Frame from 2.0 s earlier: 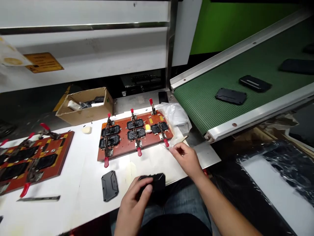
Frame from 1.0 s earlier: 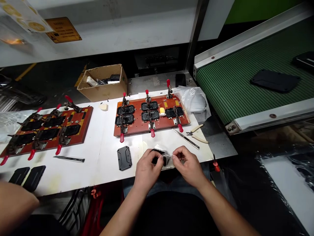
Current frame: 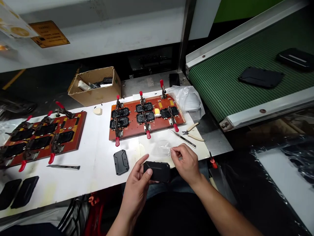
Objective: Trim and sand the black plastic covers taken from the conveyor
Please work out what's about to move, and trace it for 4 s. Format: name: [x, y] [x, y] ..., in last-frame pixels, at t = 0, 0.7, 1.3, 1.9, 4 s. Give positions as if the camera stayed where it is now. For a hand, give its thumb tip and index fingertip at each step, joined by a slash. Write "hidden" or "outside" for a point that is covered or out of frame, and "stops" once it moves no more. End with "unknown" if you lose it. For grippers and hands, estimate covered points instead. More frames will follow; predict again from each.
black plastic cover: [157, 172] [151, 163] [164, 164] [165, 160] hidden
black plastic cover: [121, 162] [121, 162] [121, 162] [121, 162] [115, 168]
small clear plastic bag: [164, 149] [153, 154] [166, 154] [165, 155] hidden
left hand: [153, 167]/[148, 155] [148, 163]/[142, 159] [161, 171]/[159, 159] [160, 167]/[156, 161] [122, 167]/[115, 153]
right hand: [174, 151]/[172, 153] [168, 164]/[163, 161] [168, 161]/[161, 158] [169, 162]/[162, 163] [222, 168]/[214, 161]

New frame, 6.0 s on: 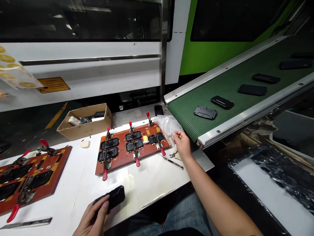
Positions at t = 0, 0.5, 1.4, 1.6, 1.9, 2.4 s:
black plastic cover: [110, 200] [146, 185] [140, 185] [141, 194] [139, 194] [136, 187]
small clear plastic bag: [169, 130] [146, 179] [145, 179] [150, 167] [141, 179] [143, 179]
left hand: [112, 199]/[113, 194] [145, 184]/[149, 185] [140, 184]/[141, 187] [138, 193]/[132, 181] [135, 195]/[133, 195] [134, 190]/[130, 193]
right hand: [172, 132]/[172, 135] [155, 176]/[153, 173] [153, 181]/[151, 180] [157, 171]/[155, 172] [152, 179]/[146, 178] [148, 196]/[138, 190]

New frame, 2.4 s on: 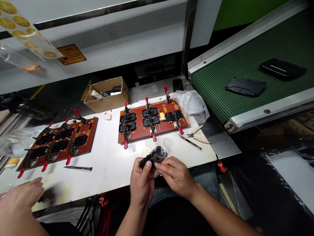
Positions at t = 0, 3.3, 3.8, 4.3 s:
black patterned plastic cover: [246, 87] [159, 156] [67, 171] [80, 160]
left hand: [151, 162]/[147, 163] [155, 175]/[152, 154] [80, 167]/[88, 161] [120, 168]/[124, 164]

